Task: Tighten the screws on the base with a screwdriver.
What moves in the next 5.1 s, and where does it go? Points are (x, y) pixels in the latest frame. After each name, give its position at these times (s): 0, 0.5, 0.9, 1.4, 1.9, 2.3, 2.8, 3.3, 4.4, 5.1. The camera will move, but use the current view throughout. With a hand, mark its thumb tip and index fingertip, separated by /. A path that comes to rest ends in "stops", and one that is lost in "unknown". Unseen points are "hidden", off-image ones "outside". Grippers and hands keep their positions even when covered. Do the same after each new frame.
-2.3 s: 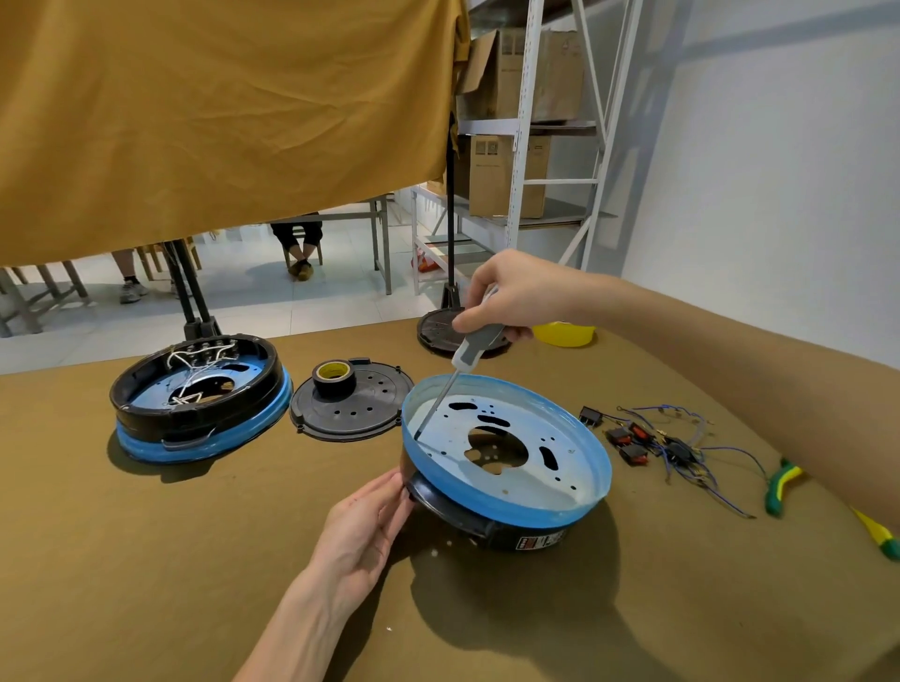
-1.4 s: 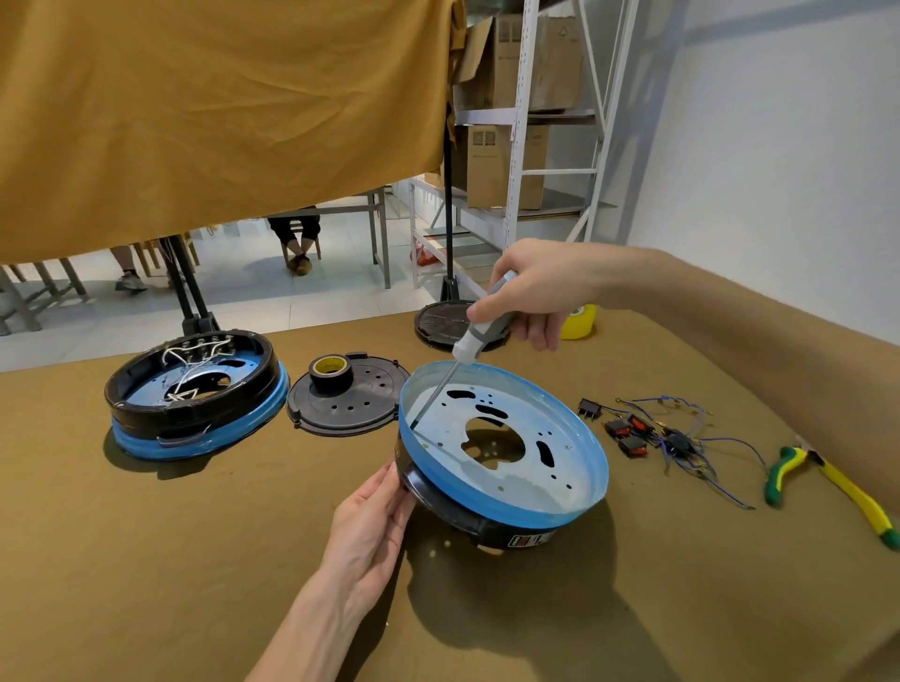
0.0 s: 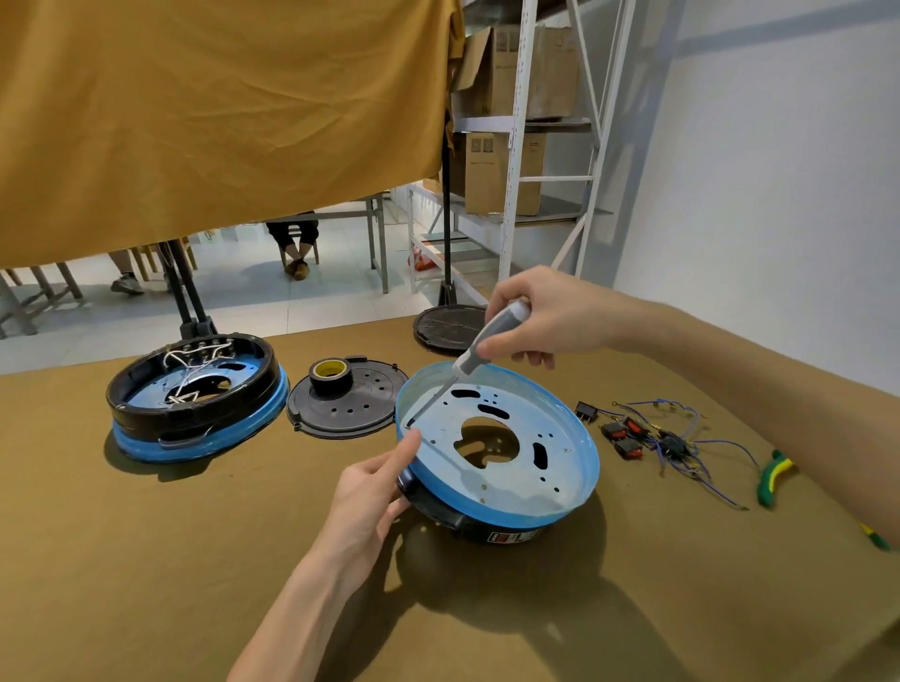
blue and black round base: (495, 450) (453, 385) (466, 395) (463, 395) (459, 396) (527, 464) (538, 507) (544, 503) (525, 500) (518, 508)
gray and white screwdriver: (472, 357) (558, 363) (564, 379) (557, 379) (549, 378) (511, 322) (485, 369) (519, 339) (504, 395) (498, 370)
left hand: (420, 436)/(421, 449) (459, 388)/(405, 337) (467, 397)/(411, 344) (462, 403)/(403, 345) (459, 404)/(409, 353) (453, 409)/(454, 424) (424, 449)/(452, 479) (447, 483)/(465, 482) (418, 464)/(442, 466) (415, 449)/(437, 483)
right hand: (474, 347)/(486, 333) (576, 341)/(577, 377) (588, 377)/(583, 401) (557, 358)/(561, 399) (540, 365)/(547, 397) (507, 290)/(527, 270) (465, 332)/(482, 322) (528, 298)/(530, 288) (498, 410)/(488, 396) (498, 342)/(520, 327)

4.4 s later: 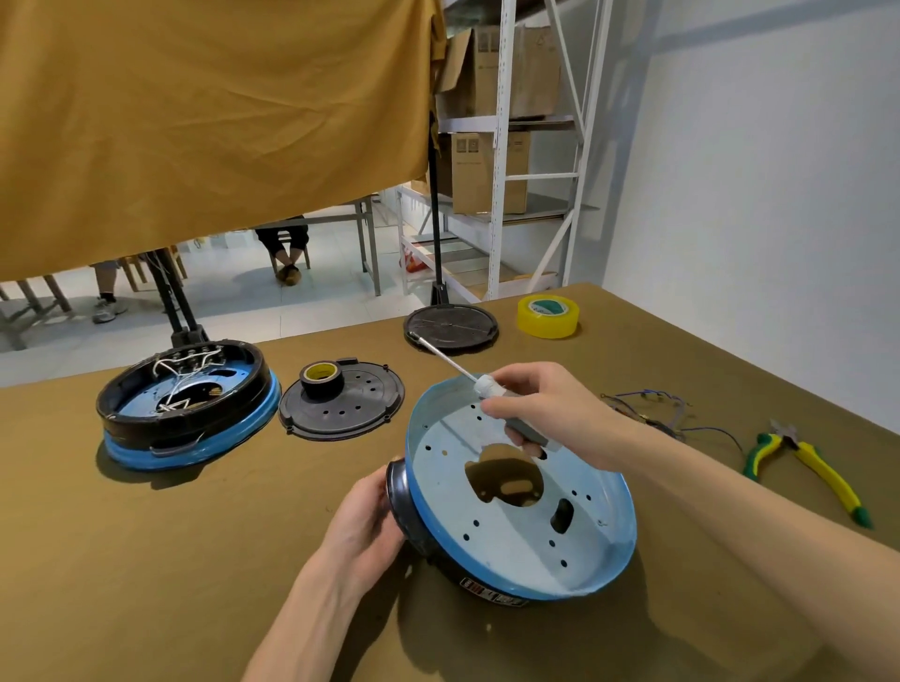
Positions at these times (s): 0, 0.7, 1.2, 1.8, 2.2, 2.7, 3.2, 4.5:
gray and white screwdriver: (491, 389) (483, 365) (452, 370) (449, 366) (438, 372) (436, 374) stops
left hand: (408, 461)/(433, 462) (405, 446)/(428, 479) (399, 444)/(427, 481) (395, 444)/(428, 480) (395, 443)/(429, 480) (398, 444)/(430, 482) (399, 443)/(430, 484) (422, 458)/(421, 472)
right hand: (484, 404)/(475, 391) (482, 337)/(503, 322) (448, 340)/(465, 320) (442, 335)/(462, 316) (414, 332)/(459, 329) (400, 335)/(445, 322) (404, 355)/(423, 338) (428, 360)/(423, 342)

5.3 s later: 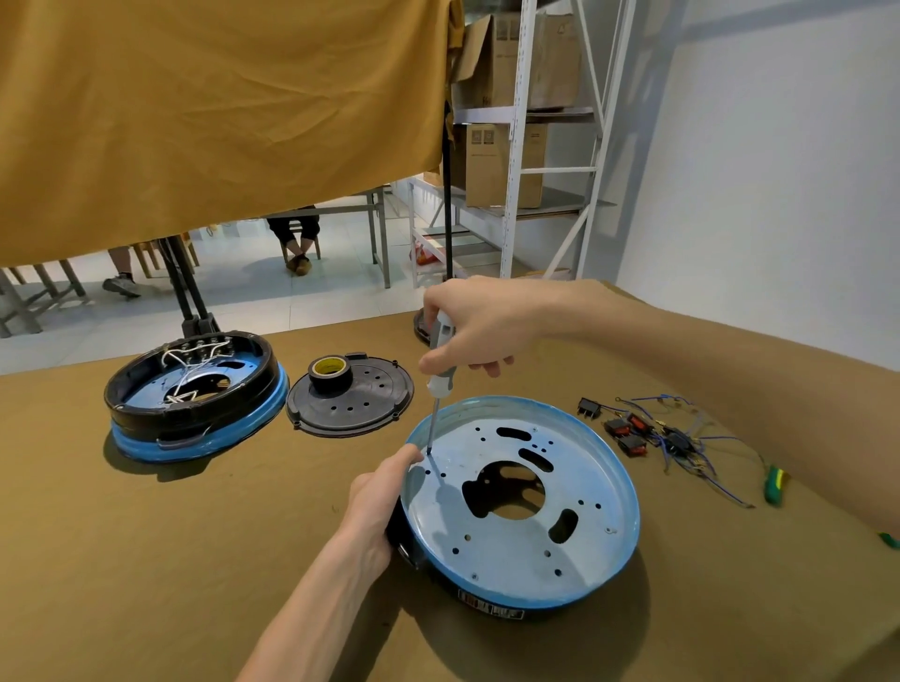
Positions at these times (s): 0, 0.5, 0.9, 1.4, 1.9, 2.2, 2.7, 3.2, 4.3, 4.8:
blue and black round base: (516, 506) (516, 431) (521, 415) (544, 419) (579, 426) (560, 416) (564, 400) (536, 396) (525, 497) (531, 515)
gray and white screwdriver: (440, 380) (554, 331) (619, 388) (685, 413) (728, 425) (720, 398) (673, 359) (611, 350) (550, 381) (528, 396)
left hand: (427, 454)/(428, 474) (449, 372)/(444, 370) (518, 360)/(465, 318) (524, 347)/(520, 324) (558, 344)/(564, 331) (532, 333)/(536, 320) (503, 327)/(506, 318) (475, 311)/(500, 320) (430, 430)/(451, 451) (432, 441)/(457, 466)
right hand: (422, 356)/(439, 332) (570, 315)/(578, 318) (645, 388)/(625, 408) (713, 423)/(680, 430) (754, 420)/(732, 442) (755, 413)/(735, 437) (703, 349)/(713, 421) (635, 346)/(607, 387) (571, 347)/(578, 372) (539, 361)/(550, 379)

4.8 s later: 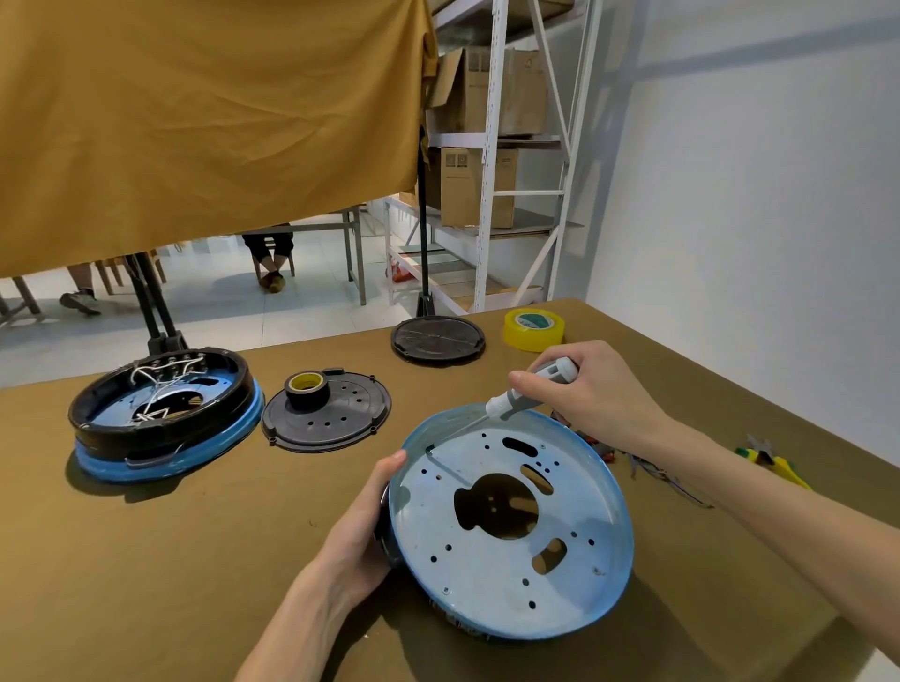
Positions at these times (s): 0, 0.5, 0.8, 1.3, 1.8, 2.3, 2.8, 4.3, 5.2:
gray and white screwdriver: (502, 405) (504, 402) (490, 390) (444, 378) (453, 384) (457, 385) (457, 389) (462, 388) (452, 386)
right hand: (511, 372)/(522, 389) (512, 369)/(522, 383) (485, 366)/(501, 365) (404, 333)/(455, 333) (427, 336)/(457, 341) (442, 345)/(459, 345) (452, 362)/(456, 340) (459, 367)/(467, 353) (448, 369)/(454, 348)

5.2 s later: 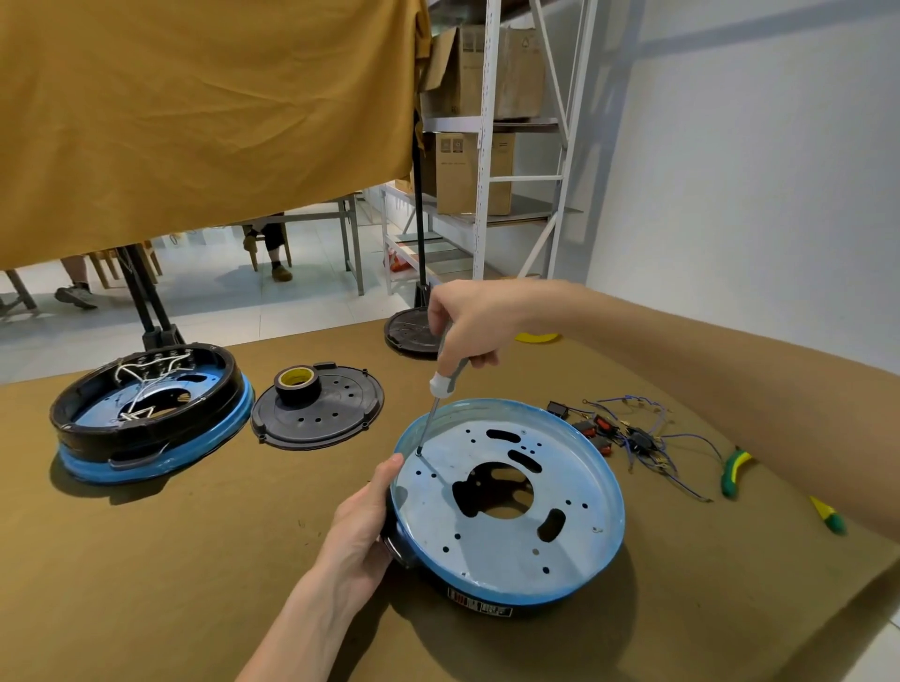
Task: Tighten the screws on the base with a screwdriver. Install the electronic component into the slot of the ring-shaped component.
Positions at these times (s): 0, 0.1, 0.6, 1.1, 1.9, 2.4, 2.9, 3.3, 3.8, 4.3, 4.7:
blue and black round base: (505, 505) (504, 505) (504, 504) (492, 472) (476, 463) (469, 475) (467, 478) (471, 503) stops
gray and white screwdriver: (442, 382) (439, 382) (472, 372) (576, 396) (594, 482) (587, 477) (564, 457) (569, 459) stops
small black and red switch: hidden hidden hidden hidden (591, 433) (591, 433) (588, 431) (586, 430) (584, 429) (592, 400) (531, 439)
left hand: (409, 455)/(421, 480) (409, 455)/(422, 482) (407, 459)/(425, 476) (404, 408)/(399, 394) (541, 567)/(530, 457) (501, 531)/(495, 484) (399, 466)/(368, 430) (387, 469)/(378, 449) (393, 469)/(387, 440) (392, 472)/(384, 442) (391, 476)/(381, 447)
right hand: (437, 365)/(443, 342) (429, 349)/(445, 346) (470, 358)/(480, 346) (584, 400)/(573, 406) (558, 447)/(555, 470) (589, 488)/(585, 474) (571, 416)/(560, 417) (538, 454)/(529, 412) (591, 434)/(589, 424) (587, 402)/(588, 393) (526, 443)/(517, 423)

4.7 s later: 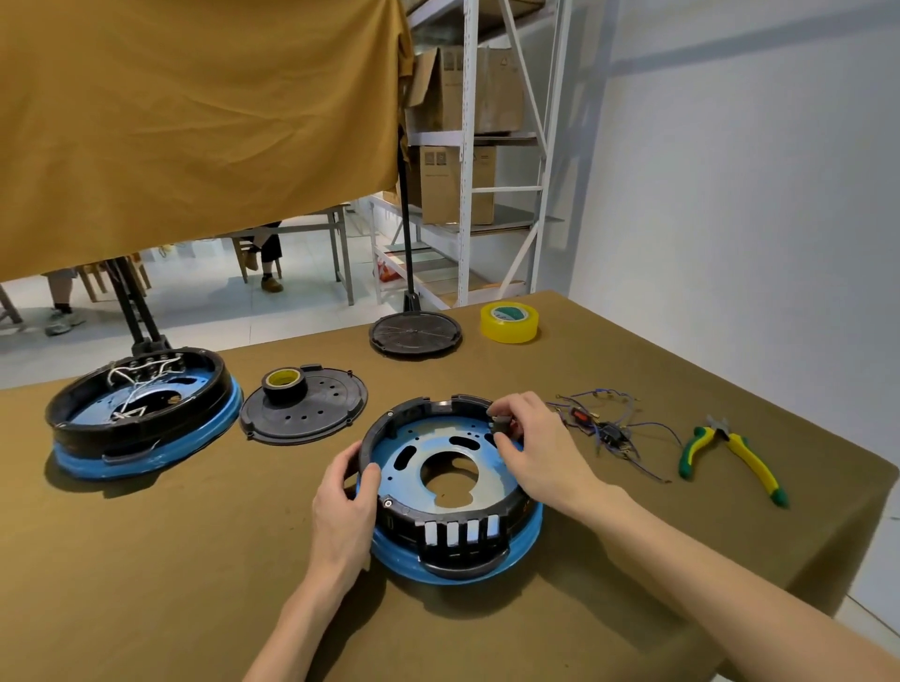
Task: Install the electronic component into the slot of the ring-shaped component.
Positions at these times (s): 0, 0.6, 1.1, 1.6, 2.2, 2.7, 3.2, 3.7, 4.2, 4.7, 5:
blue and black round base: (449, 487) (448, 483) (446, 482) (446, 482) (446, 482) (450, 485) (462, 505) (443, 518) (442, 504) (429, 476) (429, 478)
small black and red switch: (501, 426) (561, 412) (559, 417) (557, 421) (557, 421) hidden hidden hidden hidden hidden hidden
black electronic socket component: (610, 435) hidden hidden (609, 430) (586, 417) (520, 399) (485, 405) (496, 417) (525, 430) (523, 446) (519, 445)
left hand: (371, 462)/(363, 437) (389, 462)/(362, 420) (379, 464)/(366, 428) (379, 463)/(366, 429) (379, 462)/(365, 428) (373, 453)/(369, 432) (392, 483)/(400, 424) (380, 467)/(371, 428) (376, 455)/(364, 428) (448, 451)/(458, 441) (474, 498)/(479, 499)
right hand: (496, 430)/(488, 412) (554, 416)/(560, 403) (527, 392)/(539, 387) (609, 404)/(612, 427) (569, 433)/(573, 409) (508, 409)/(506, 384) (481, 404)/(474, 394) (488, 409)/(481, 406) (510, 423)/(509, 418) (521, 442)/(521, 433) (521, 436)/(520, 436)

